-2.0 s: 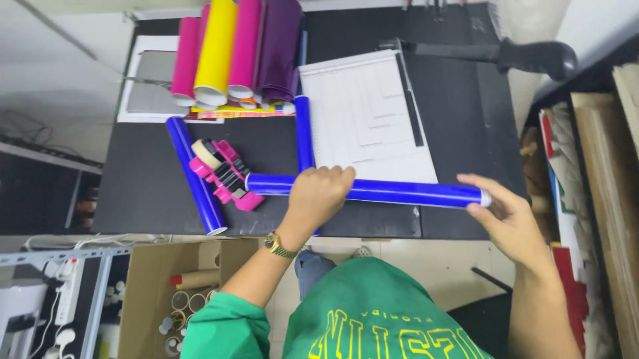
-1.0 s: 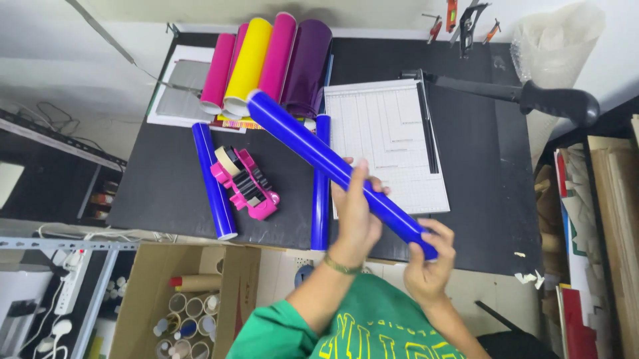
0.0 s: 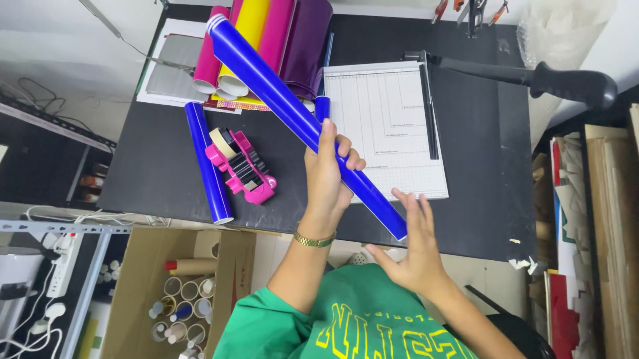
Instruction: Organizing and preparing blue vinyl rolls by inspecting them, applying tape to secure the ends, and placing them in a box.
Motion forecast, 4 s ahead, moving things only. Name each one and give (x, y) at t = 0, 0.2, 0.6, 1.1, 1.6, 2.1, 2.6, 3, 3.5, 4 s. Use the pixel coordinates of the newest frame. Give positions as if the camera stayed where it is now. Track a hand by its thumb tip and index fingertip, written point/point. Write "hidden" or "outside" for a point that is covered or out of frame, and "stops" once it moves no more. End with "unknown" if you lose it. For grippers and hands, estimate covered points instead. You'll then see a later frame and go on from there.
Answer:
blue vinyl roll: (312, 133) (320, 133) (302, 132) (317, 130) (315, 141) (327, 162) (362, 184) (390, 249) (394, 237) (447, 187)
left hand: (326, 119)/(334, 137) (322, 117)/(338, 139) (295, 106)/(313, 127) (340, 125)/(340, 145) (315, 141)/(332, 172) (342, 143)/(340, 166) (376, 201)/(358, 214) (382, 260)/(375, 262) (381, 252)/(378, 256) (288, 198)/(288, 164)
right hand: (368, 246)/(409, 193) (413, 249)/(388, 195) (396, 253)/(399, 226) (367, 249)/(362, 251) (382, 282)/(358, 238) (489, 217)/(454, 183) (497, 214)/(489, 156) (478, 210)/(404, 174) (485, 226)/(476, 208) (575, 185)/(568, 169)

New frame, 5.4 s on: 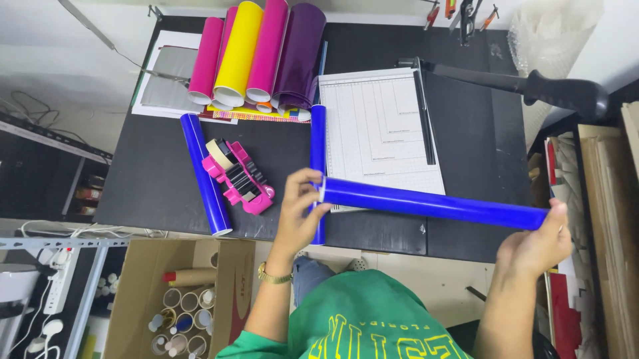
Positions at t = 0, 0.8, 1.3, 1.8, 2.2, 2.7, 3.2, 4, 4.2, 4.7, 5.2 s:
blue vinyl roll: (435, 205) (423, 192) (420, 190) (408, 199) (405, 210) (393, 244) (391, 261) (395, 247) (397, 254) (400, 233) (412, 236)
left hand: (329, 202)/(325, 199) (285, 177)/(301, 167) (294, 173)/(298, 183) (295, 165)/(300, 182) (377, 217)/(367, 193) (382, 254)/(393, 255) (381, 260)/(375, 286) (402, 259)/(389, 261) (402, 258)/(393, 271) (396, 252)/(384, 235) (411, 241)/(400, 262)
right hand: (562, 207)/(552, 201) (554, 209)/(551, 196) (559, 208)/(530, 187) (528, 198)/(516, 210) (512, 186)/(505, 207) (542, 178)/(470, 193) (473, 223)/(463, 218) (465, 169)/(457, 188) (489, 167)/(463, 194) (462, 196)/(458, 197) (469, 168)/(466, 180)

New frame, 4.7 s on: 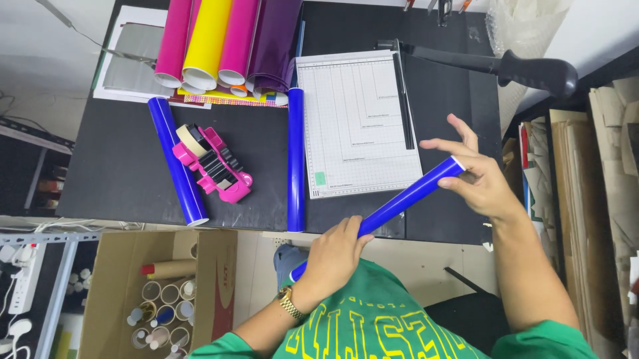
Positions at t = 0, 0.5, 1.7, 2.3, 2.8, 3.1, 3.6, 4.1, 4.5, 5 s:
blue vinyl roll: (377, 219) (389, 223) (359, 206) (198, 100) (147, 89) (144, 85) (230, 169) (250, 192) (251, 171) (228, 176)
left hand: (373, 239)/(362, 222) (388, 227)/(378, 249) (352, 198)/(355, 227) (169, 83)/(211, 92) (147, 90)/(178, 103) (169, 96)/(193, 116) (269, 188)/(258, 214) (269, 188)/(276, 215) (246, 169)/(258, 190) (231, 187)/(246, 196)
right hand: (437, 182)/(434, 183) (445, 153)/(442, 165) (397, 108)/(383, 113) (310, 139)/(286, 125) (310, 146)/(275, 131) (270, 148)/(259, 134) outside/(169, 25) (210, 44)/(206, 80) (264, 86)/(276, 67) (213, 129)/(205, 113)

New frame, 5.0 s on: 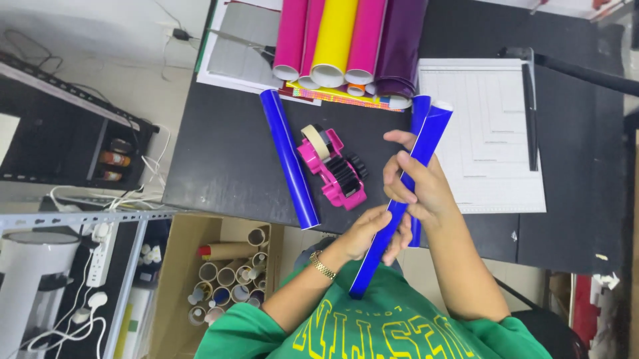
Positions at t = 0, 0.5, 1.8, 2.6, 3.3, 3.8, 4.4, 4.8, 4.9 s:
blue vinyl roll: (400, 201) (271, 206) (319, 213) (329, 218) (325, 218) (321, 221) (314, 230) (325, 215) (303, 205)
piece of masking tape: hidden hidden (351, 179) (360, 178) (370, 181) (363, 183) (359, 176) (357, 172) (328, 153)
left hand: (393, 211)/(405, 220) (268, 199)/(286, 207) (320, 211)/(320, 228) (335, 218)/(332, 232) (338, 222)/(329, 215) (334, 223)/(322, 218) (333, 237)/(320, 233) (305, 251)/(308, 248) (294, 242)/(299, 241)
right hand: (401, 154)/(387, 134) (364, 155)/(349, 153) (354, 178)/(356, 171) (351, 183)/(381, 130) (372, 176)/(373, 176) (383, 166)/(390, 154) (353, 196)/(355, 199) (362, 165)/(354, 157) (370, 161)/(368, 144)

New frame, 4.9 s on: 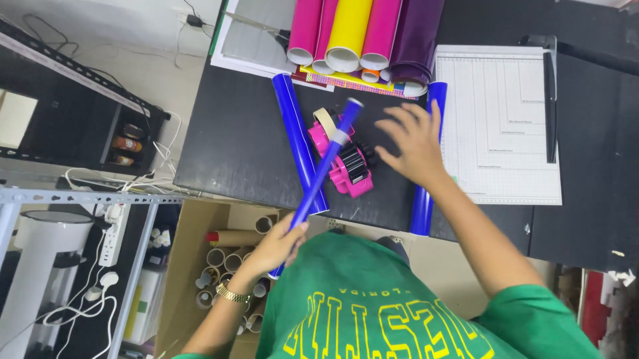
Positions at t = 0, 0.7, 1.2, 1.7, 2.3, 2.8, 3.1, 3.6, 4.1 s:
blue vinyl roll: (313, 189) (321, 177) (279, 148) (336, 218) (356, 265) (348, 249) stops
piece of masking tape: (340, 137) (320, 120) (226, 123) (258, 205) (296, 306) (302, 306) stops
piece of masking tape: hidden (358, 190) (399, 145) (428, 141) (410, 151) (414, 206) (395, 210) (393, 209) (388, 208)
left hand: (303, 226)/(309, 225) (325, 224)/(330, 207) (363, 196)/(361, 170) (343, 217)/(338, 217) (401, 231)/(410, 233) (382, 217)/(389, 200) (385, 222)/(389, 201) (385, 226)/(385, 201) (383, 225)/(382, 195)
right hand: (382, 146)/(382, 128) (361, 191)/(363, 189) (375, 187)/(410, 142) (419, 206)/(443, 140) (415, 228)/(413, 149) (419, 209)/(419, 199) (397, 210)/(408, 174) (390, 207)/(408, 171) (374, 212)/(410, 180)

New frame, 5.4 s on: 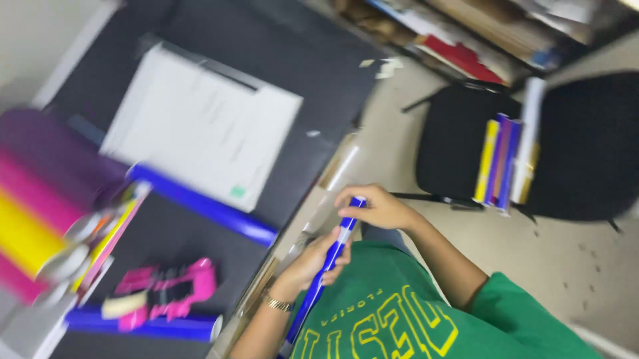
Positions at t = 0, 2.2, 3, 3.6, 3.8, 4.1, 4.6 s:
blue vinyl roll: (205, 206) (205, 205) (187, 206) (189, 184) (200, 166) (180, 172) (245, 240)
left hand: (339, 223)/(349, 246) (332, 358)/(331, 353) (195, 228)/(180, 225) (203, 221)/(183, 215) (200, 225)/(174, 219) (208, 243)/(185, 238) (272, 265)/(249, 269)
right hand: (345, 210)/(340, 200) (247, 233)/(242, 204) (248, 239)/(231, 210) (245, 190)/(216, 181) (275, 148)/(241, 141) (254, 136)/(225, 142) (269, 219)/(232, 228)

